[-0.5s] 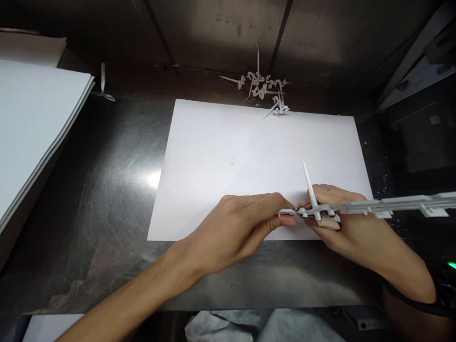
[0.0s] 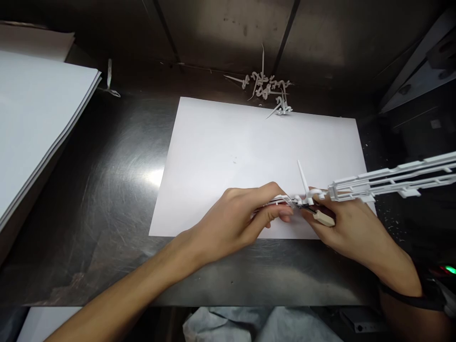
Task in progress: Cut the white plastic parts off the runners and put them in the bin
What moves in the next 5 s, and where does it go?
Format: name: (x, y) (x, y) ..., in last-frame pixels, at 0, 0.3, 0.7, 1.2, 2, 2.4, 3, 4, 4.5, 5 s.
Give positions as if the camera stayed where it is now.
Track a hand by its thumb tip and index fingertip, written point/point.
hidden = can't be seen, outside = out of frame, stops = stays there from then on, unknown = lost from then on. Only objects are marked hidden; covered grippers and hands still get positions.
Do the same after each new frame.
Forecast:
cream-handled cutting pliers: (316, 213) (309, 206) (321, 192) (283, 161) (333, 169) (334, 171) (339, 178) (341, 171) (332, 187) (324, 204)
white rectangular plastic frame: (276, 200) (268, 196) (271, 195) (205, 151) (271, 233) (279, 237) (261, 216) (253, 203) (246, 190) (247, 204)
white rectangular plastic frame: (395, 181) (319, 156) (266, 139) (261, 139) (324, 225) (332, 229) (323, 238) (310, 214) (281, 189) (286, 187)
white S-shaped runner with spike: (309, 197) (307, 157) (307, 157) (263, 165) (341, 172) (348, 174) (352, 188) (322, 152) (295, 147) (316, 171)
left hand: (293, 213)/(291, 219) (290, 205)/(288, 214) (292, 207)/(291, 212) (224, 126)/(228, 119) (317, 222)/(335, 218) (316, 227)/(345, 217) (299, 199)/(307, 203) (306, 217)/(316, 205) (283, 187)/(278, 188) (279, 201)/(283, 204)
right hand: (309, 207)/(309, 213) (299, 205)/(322, 221) (302, 192)/(310, 208) (277, 167)/(269, 154) (313, 166)/(311, 172) (317, 166)/(322, 177) (326, 177)/(326, 188) (325, 172)/(312, 173) (307, 192)/(310, 194) (306, 209)/(304, 199)

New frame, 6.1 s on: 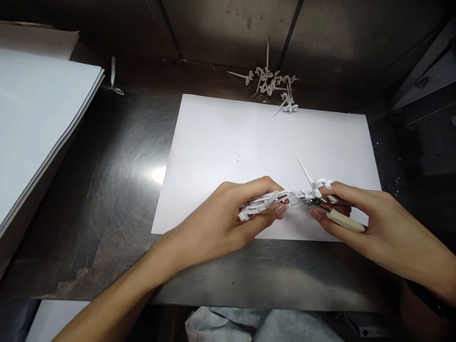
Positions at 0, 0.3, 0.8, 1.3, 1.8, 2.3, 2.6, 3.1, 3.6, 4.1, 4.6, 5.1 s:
cream-handled cutting pliers: (332, 211) (329, 213) (336, 211) (331, 220) (331, 222) (332, 222) (331, 221) (334, 226) (335, 226) (335, 226) (331, 224) (336, 209)
white rectangular plastic frame: (255, 207) (256, 205) (237, 182) (264, 215) (271, 217) (277, 220) (276, 216) (281, 221) (278, 221) (276, 217) (272, 213) (268, 207)
white rectangular plastic frame: (276, 200) (278, 204) (274, 208) (281, 210) (283, 214) (286, 218) (284, 213) (288, 220) (287, 219) (284, 215) (281, 210) (278, 204)
white S-shaped runner with spike: (316, 187) (313, 188) (320, 184) (314, 197) (315, 206) (319, 211) (317, 208) (323, 219) (322, 217) (317, 210) (312, 206) (289, 142)
left hand: (292, 214)/(292, 215) (289, 215)/(291, 220) (263, 170)/(251, 153) (300, 227)/(300, 220) (298, 231)/(297, 226) (302, 232)/(296, 229) (301, 229)/(295, 224) (297, 233)/(297, 230) (304, 234)/(303, 231) (304, 230)/(294, 236) (301, 227)/(288, 237) (298, 219)/(295, 225)
right hand: (314, 215)/(315, 210) (310, 219)/(313, 222) (311, 221)/(324, 228) (313, 221)/(321, 228) (316, 217)/(324, 226) (319, 214)/(328, 222) (318, 213)/(330, 221) (322, 214)/(336, 222) (323, 217)/(335, 226) (321, 221)/(331, 228) (323, 222)/(328, 229) (314, 207)/(340, 226)

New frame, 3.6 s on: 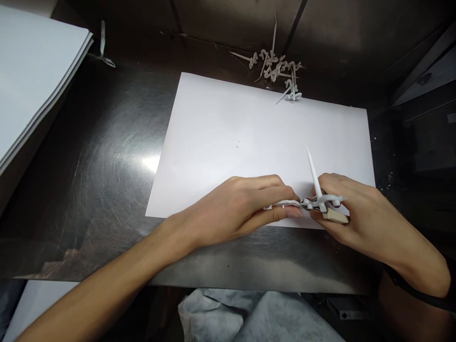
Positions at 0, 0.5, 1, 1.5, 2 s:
cream-handled cutting pliers: (330, 214) (329, 214) (326, 212) (333, 197) (329, 188)
white rectangular plastic frame: (276, 205) (275, 202) (271, 198) (267, 191) (270, 209)
white rectangular plastic frame: (285, 203) (282, 200) (280, 195) (277, 188) (276, 210)
white S-shaped runner with spike: (321, 200) (316, 194) (312, 190) (293, 125) (293, 125)
left hand: (303, 217)/(300, 216) (303, 213)/(291, 220) (300, 210)/(286, 221) (298, 202)/(293, 209) (290, 171)/(290, 198)
right hand: (319, 205)/(330, 213) (316, 209)/(325, 216) (318, 210)/(322, 217) (311, 195)/(335, 213) (294, 192)/(297, 201)

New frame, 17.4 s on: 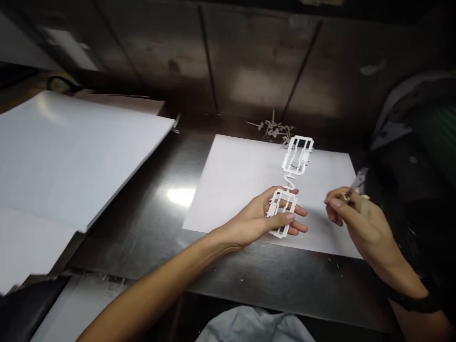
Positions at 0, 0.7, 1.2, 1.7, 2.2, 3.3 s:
cream-handled cutting pliers: hidden (338, 198) (334, 196) (344, 191) (357, 191) (347, 195)
pair of white plastic frames joined by a runner: (290, 181) (284, 178) (295, 187) (299, 192) (274, 179) (280, 185)
left hand: (303, 216)/(298, 197) (267, 174)/(296, 187) (272, 183)/(307, 199) (302, 204)/(301, 208) (278, 203)/(294, 200) (282, 186)/(284, 212)

